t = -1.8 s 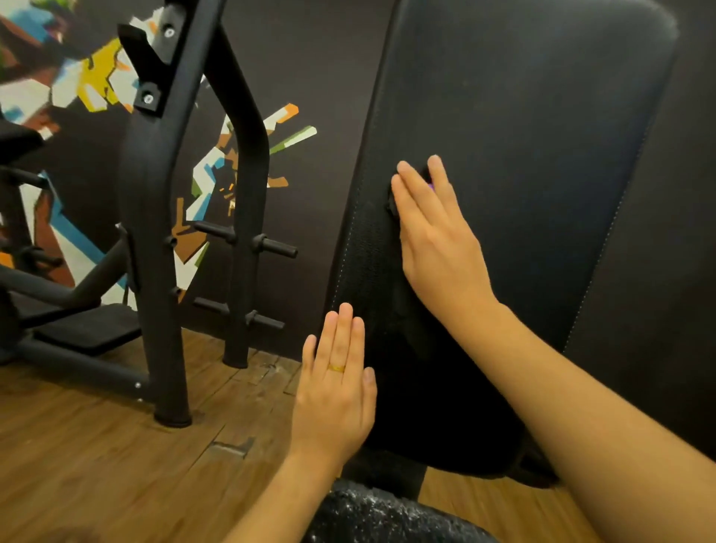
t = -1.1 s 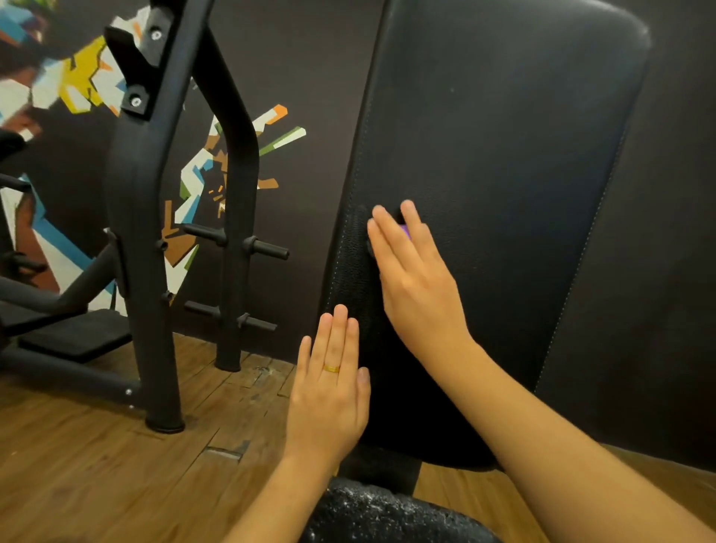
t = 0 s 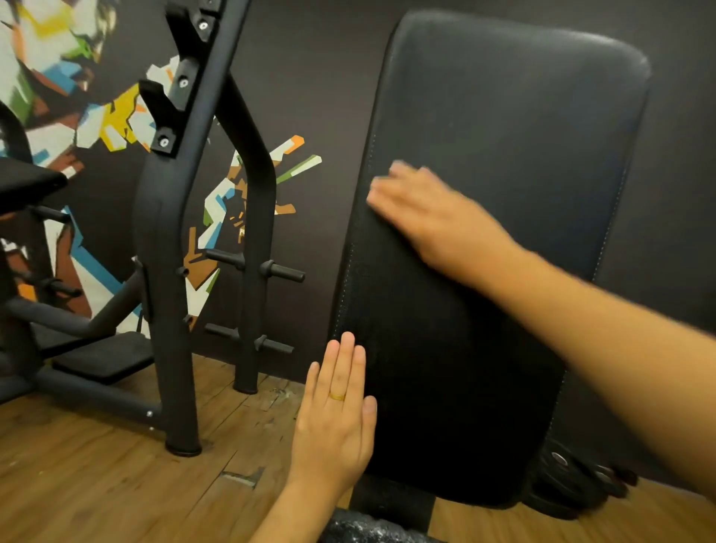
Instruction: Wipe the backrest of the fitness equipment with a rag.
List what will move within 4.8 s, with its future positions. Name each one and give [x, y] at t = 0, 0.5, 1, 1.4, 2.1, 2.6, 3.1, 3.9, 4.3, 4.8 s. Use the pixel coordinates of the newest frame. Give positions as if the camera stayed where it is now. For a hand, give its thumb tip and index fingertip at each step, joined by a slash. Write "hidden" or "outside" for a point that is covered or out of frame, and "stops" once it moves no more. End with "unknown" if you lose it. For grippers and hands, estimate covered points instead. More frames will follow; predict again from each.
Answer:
dark gray and purple rag: [372, 295] [351, 286] [360, 279] [473, 122] [442, 288] [434, 290] [426, 289] outside outside outside
left hand: [366, 392]/[354, 344] [363, 394]/[354, 345] [364, 394]/[355, 345] [366, 393]/[354, 344] [364, 397]/[354, 346] [365, 398]/[355, 345] [370, 406]/[365, 354] outside outside outside
right hand: [416, 215]/[383, 192] [367, 309]/[336, 281] [380, 310]/[342, 281] [477, 143]/[473, 106] [438, 324]/[422, 279] [420, 330]/[419, 276] [422, 332]/[409, 276] outside outside outside

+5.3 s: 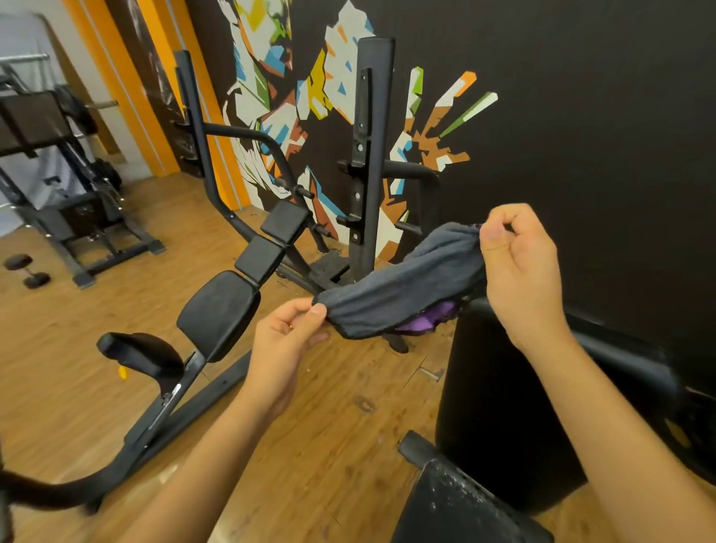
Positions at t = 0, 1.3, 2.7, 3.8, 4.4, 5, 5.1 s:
dark gray and purple rag: [403, 284] [407, 325] [405, 333] [389, 332] [382, 347] [377, 362] [376, 366]
left hand: [328, 304]/[333, 306] [329, 289]/[334, 255] [343, 343]/[343, 340] [395, 339]/[392, 309] [358, 327]/[367, 303] [348, 346]/[347, 301] [347, 350]/[350, 306]
right hand: [488, 221]/[479, 230] [464, 301]/[467, 246] [464, 321]/[460, 304] [401, 352]/[393, 287] [405, 343]/[408, 321] [397, 383]/[389, 315] [396, 388]/[388, 318]

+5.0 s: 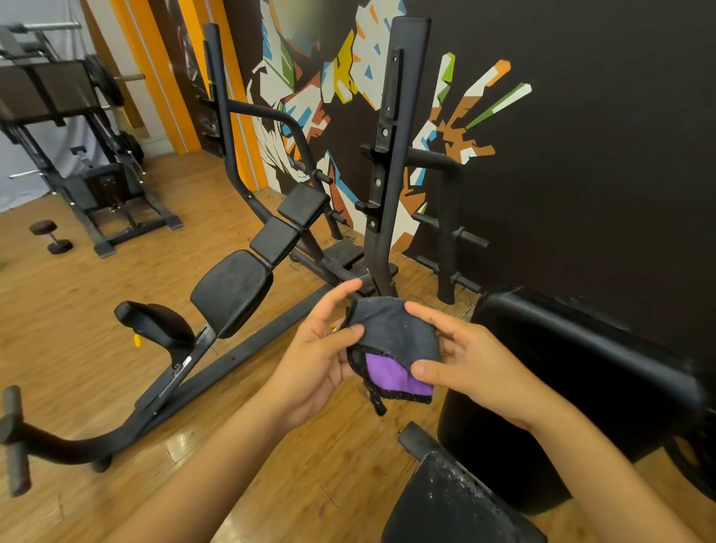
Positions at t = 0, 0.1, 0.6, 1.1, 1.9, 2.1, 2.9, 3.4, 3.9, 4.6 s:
dark gray and purple rag: [393, 347] [391, 351] [396, 351] [384, 363] [303, 362] [248, 360] [77, 369] [52, 347] outside outside
left hand: [364, 329]/[366, 284] [363, 333]/[369, 289] [388, 368]/[380, 328] [354, 348]/[373, 316] [283, 375]/[299, 337] [226, 376]/[244, 335] [56, 388]/[81, 345] [26, 357]/[45, 330] outside outside
right hand: [411, 369]/[409, 301] [410, 375]/[407, 305] [420, 350]/[409, 330] [403, 357]/[403, 334] [354, 359]/[345, 322] [306, 348]/[299, 311] [159, 334]/[164, 316] [113, 328]/[111, 304] [18, 325]/[22, 302] outside

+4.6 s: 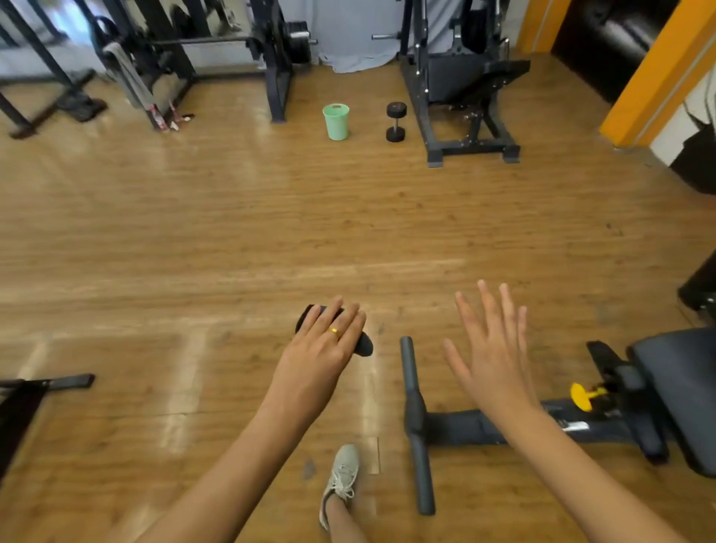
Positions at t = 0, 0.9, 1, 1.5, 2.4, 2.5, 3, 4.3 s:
dark gray and purple rag: [341, 333] [265, 99] [261, 86] [268, 40] outside outside outside [339, 11]
left hand: [319, 337]/[347, 309] [255, 100]/[276, 100] [250, 86]/[270, 85] [261, 40]/[274, 41] outside outside outside [335, 12]/[340, 7]
right hand: [445, 333]/[458, 289] [312, 110]/[319, 83] [303, 95]/[310, 69] [297, 43]/[303, 23] outside outside outside [341, 14]/[344, 8]

